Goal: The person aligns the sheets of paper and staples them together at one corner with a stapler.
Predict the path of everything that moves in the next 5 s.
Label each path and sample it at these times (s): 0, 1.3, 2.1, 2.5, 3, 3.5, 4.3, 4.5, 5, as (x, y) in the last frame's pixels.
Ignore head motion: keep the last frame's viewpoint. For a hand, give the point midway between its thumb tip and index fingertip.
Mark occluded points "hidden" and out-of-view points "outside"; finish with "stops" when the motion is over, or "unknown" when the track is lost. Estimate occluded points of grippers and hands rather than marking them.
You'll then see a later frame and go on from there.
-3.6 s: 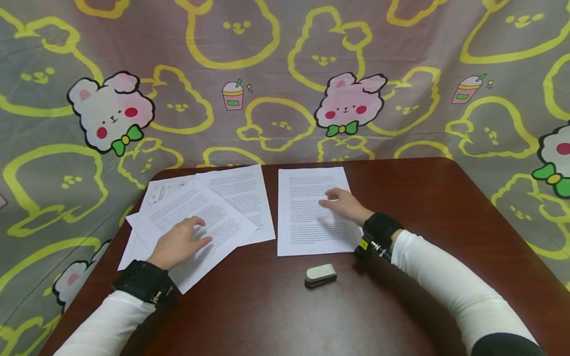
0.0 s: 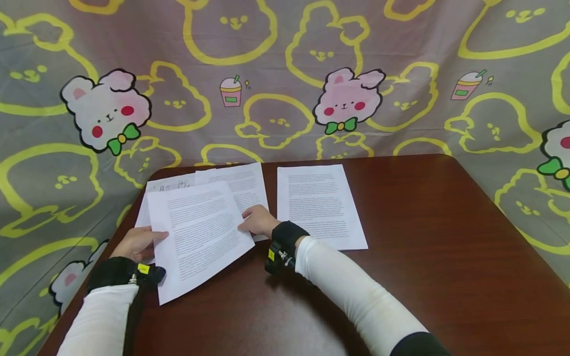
printed text sheet: (198, 233) (230, 200) (270, 189) (283, 189) (303, 195) (316, 201) (319, 204) stops
left hand: (161, 230) (189, 198) (226, 192) (239, 191) (255, 193) (269, 201) (271, 204) stops
right hand: (231, 221) (263, 206) (301, 197) (313, 199) (327, 207) (337, 212) (338, 215) stops

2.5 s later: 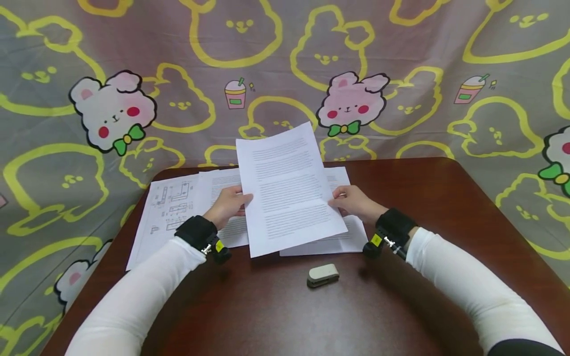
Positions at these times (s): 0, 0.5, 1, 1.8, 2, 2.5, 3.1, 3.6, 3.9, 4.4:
printed text sheet: (287, 191) (306, 196) (319, 203) (322, 206) stops
left hand: (243, 192) (259, 195) (272, 202) (274, 205) stops
right hand: (317, 201) (331, 209) (340, 214) (341, 217) (341, 217) (342, 220) (340, 222) (343, 223) (341, 221) (331, 218)

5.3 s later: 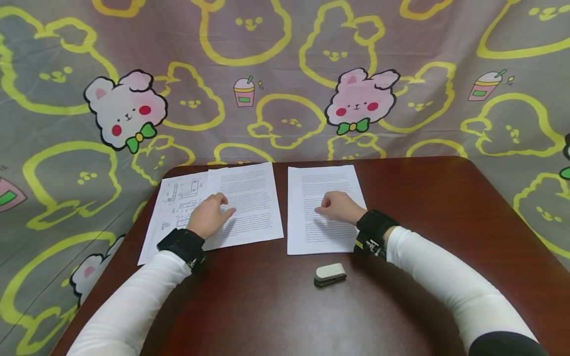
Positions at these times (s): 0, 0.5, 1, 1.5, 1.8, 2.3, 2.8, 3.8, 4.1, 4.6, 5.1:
printed text sheet: (241, 204) (241, 204) (241, 204) (241, 204) (242, 204) (241, 205) (239, 205) (241, 198) (250, 196) (266, 194) (281, 191)
left hand: (221, 206) (203, 207) (203, 206) (205, 206) (205, 205) (198, 202) (196, 207) (201, 204) (208, 202) (223, 201) (237, 200)
right hand: (307, 210) (292, 205) (275, 203) (262, 205) (260, 205) (258, 204) (260, 201) (264, 200) (273, 196) (289, 192) (304, 191)

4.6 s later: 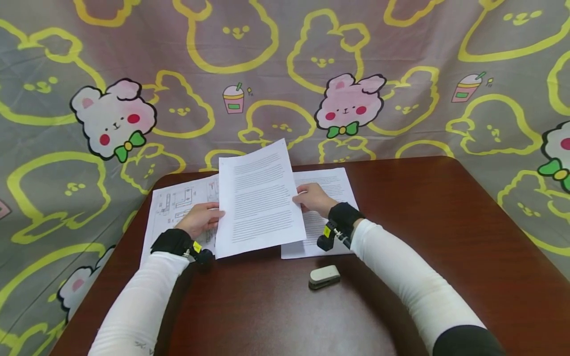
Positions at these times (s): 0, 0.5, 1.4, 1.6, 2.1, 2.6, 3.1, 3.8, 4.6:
printed text sheet: (258, 199) (273, 196) (297, 201) (303, 201) (311, 202) (318, 204) (322, 208) stops
left hand: (215, 207) (229, 206) (251, 206) (256, 207) (264, 205) (270, 205) stops
right hand: (281, 196) (296, 194) (319, 198) (323, 198) (331, 198) (334, 199) (336, 205) stops

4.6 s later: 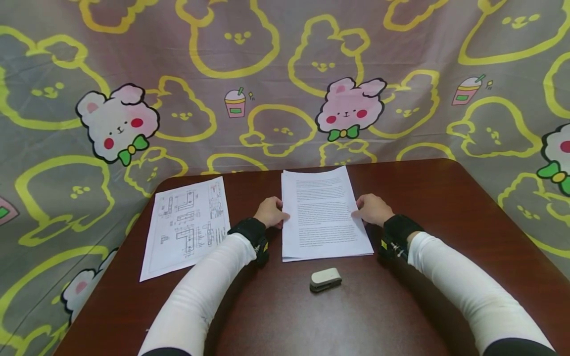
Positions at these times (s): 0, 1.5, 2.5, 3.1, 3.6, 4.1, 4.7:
left hand: (274, 210) (275, 211) (274, 212) (258, 213) (232, 213) (207, 216) (176, 226)
right hand: (339, 211) (341, 211) (331, 213) (321, 211) (307, 209) (292, 210) (273, 214)

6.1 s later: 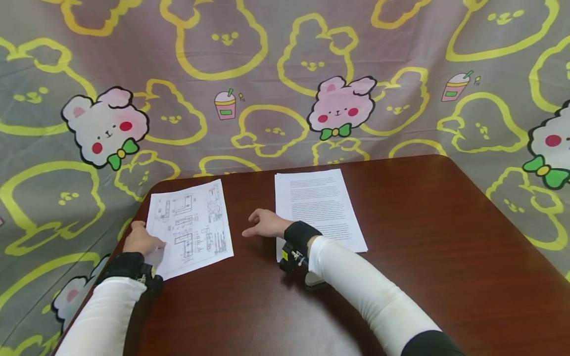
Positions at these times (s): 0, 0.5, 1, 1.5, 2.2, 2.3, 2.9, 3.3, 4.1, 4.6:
technical drawing sheet: (188, 226) (200, 228) (209, 221) (213, 217) (238, 207) (243, 206) (262, 202) (274, 198) (299, 202) (308, 204)
left hand: (146, 233) (154, 236) (166, 233) (173, 229) (195, 217) (199, 215) (217, 209) (227, 205) (251, 205) (261, 208)
right hand: (237, 225) (236, 222) (236, 216) (236, 214) (261, 201) (265, 200) (284, 195) (295, 193) (317, 196) (326, 199)

